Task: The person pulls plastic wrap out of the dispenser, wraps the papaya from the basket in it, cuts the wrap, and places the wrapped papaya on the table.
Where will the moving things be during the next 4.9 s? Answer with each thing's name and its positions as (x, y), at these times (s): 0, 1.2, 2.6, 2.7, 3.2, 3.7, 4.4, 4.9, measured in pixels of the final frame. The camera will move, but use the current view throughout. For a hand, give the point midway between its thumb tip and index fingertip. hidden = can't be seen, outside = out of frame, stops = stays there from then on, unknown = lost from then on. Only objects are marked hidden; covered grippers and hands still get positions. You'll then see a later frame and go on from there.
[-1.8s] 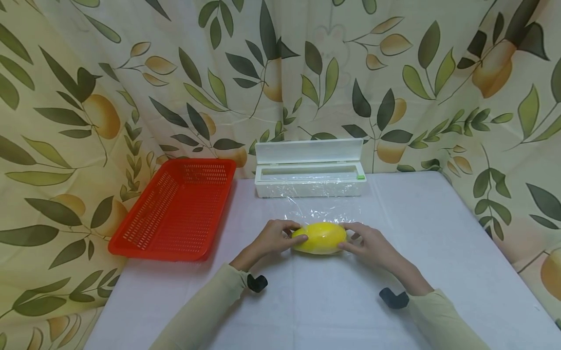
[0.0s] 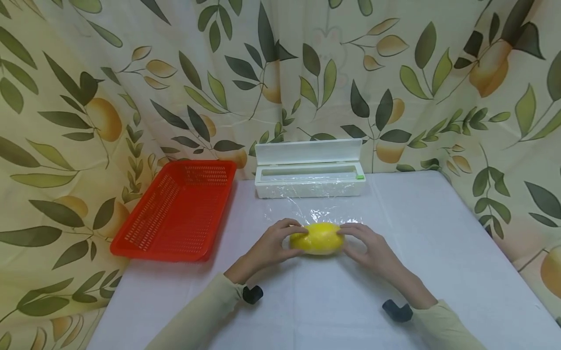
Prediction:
yellow papaya: (318, 238) (317, 236) (316, 230) (316, 230) (314, 227) (314, 225) (313, 217) (313, 214)
clear plastic wrap sheet: (316, 214) (315, 212) (312, 209) (312, 209) (311, 208) (310, 207) (311, 203) (312, 201)
left hand: (316, 243) (315, 237) (311, 227) (311, 226) (310, 223) (313, 227) (311, 212) (315, 212)
right hand: (351, 241) (345, 235) (342, 226) (341, 226) (338, 223) (337, 223) (335, 210) (335, 205)

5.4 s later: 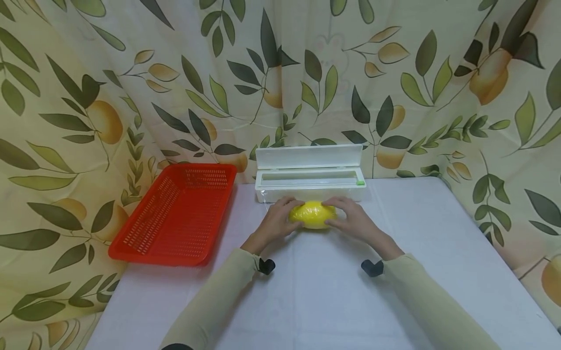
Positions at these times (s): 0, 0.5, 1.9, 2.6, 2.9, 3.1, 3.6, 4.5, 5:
clear plastic wrap sheet: (312, 205) (312, 204) (315, 205) (315, 205) (315, 205) (315, 205) (315, 205) (315, 205) (283, 213)
left hand: (314, 213) (314, 209) (316, 209) (316, 209) (316, 209) (316, 209) (316, 209) (318, 209) (338, 186)
right hand: (333, 213) (334, 207) (361, 182) stops

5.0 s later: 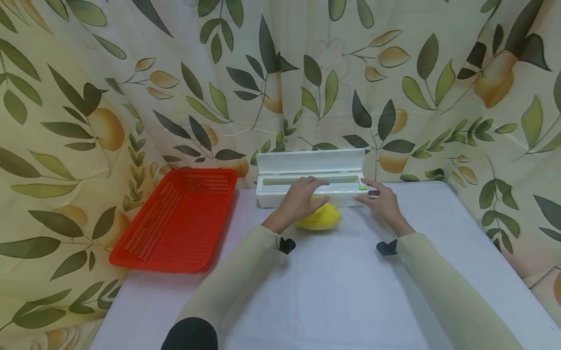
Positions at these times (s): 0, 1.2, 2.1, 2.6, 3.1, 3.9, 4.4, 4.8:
green slide cutter: (363, 188) (363, 188) (361, 188) (359, 189) (355, 188) (351, 188) stops
left hand: (339, 191) (371, 184) (371, 189) (370, 188) (363, 190) (361, 188) stops

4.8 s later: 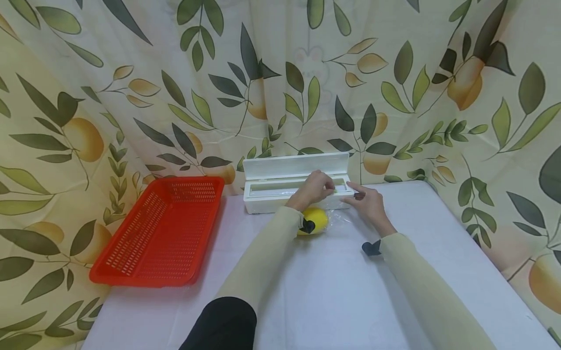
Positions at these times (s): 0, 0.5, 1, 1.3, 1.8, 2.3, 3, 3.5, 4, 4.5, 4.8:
green slide cutter: (333, 192) (320, 192) (307, 192) (305, 192) (293, 193) (275, 195) (258, 196) (247, 196) (246, 196) hidden hidden
left hand: (343, 191) (331, 192) (318, 192) (317, 192) (304, 194) (286, 195) (271, 196) (260, 195) (259, 195) (268, 196) (271, 197)

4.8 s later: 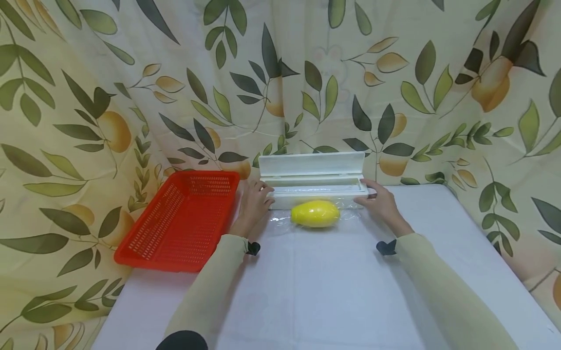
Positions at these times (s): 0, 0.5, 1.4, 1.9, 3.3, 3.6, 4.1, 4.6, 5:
left hand: (285, 194) (284, 196) (285, 200) (294, 206) (317, 220) stops
right hand: (368, 189) (365, 195) (363, 202) (354, 204) (340, 219) (340, 218) (341, 219) (337, 220) (335, 221)

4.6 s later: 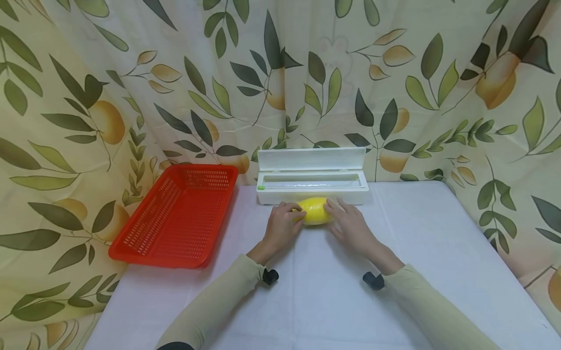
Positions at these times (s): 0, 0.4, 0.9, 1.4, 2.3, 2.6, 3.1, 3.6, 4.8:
clear plastic wrap sheet: (315, 211) (314, 210) (315, 212) (317, 211) (316, 216) (314, 219) (312, 222) stops
left hand: (315, 217) (315, 217) (313, 213) (318, 216) (319, 216) (317, 218) (314, 219) (316, 222) (318, 237)
right hand: (337, 216) (336, 217) (338, 216) (344, 208) (336, 214) (333, 221) (332, 226) (332, 229) (337, 245)

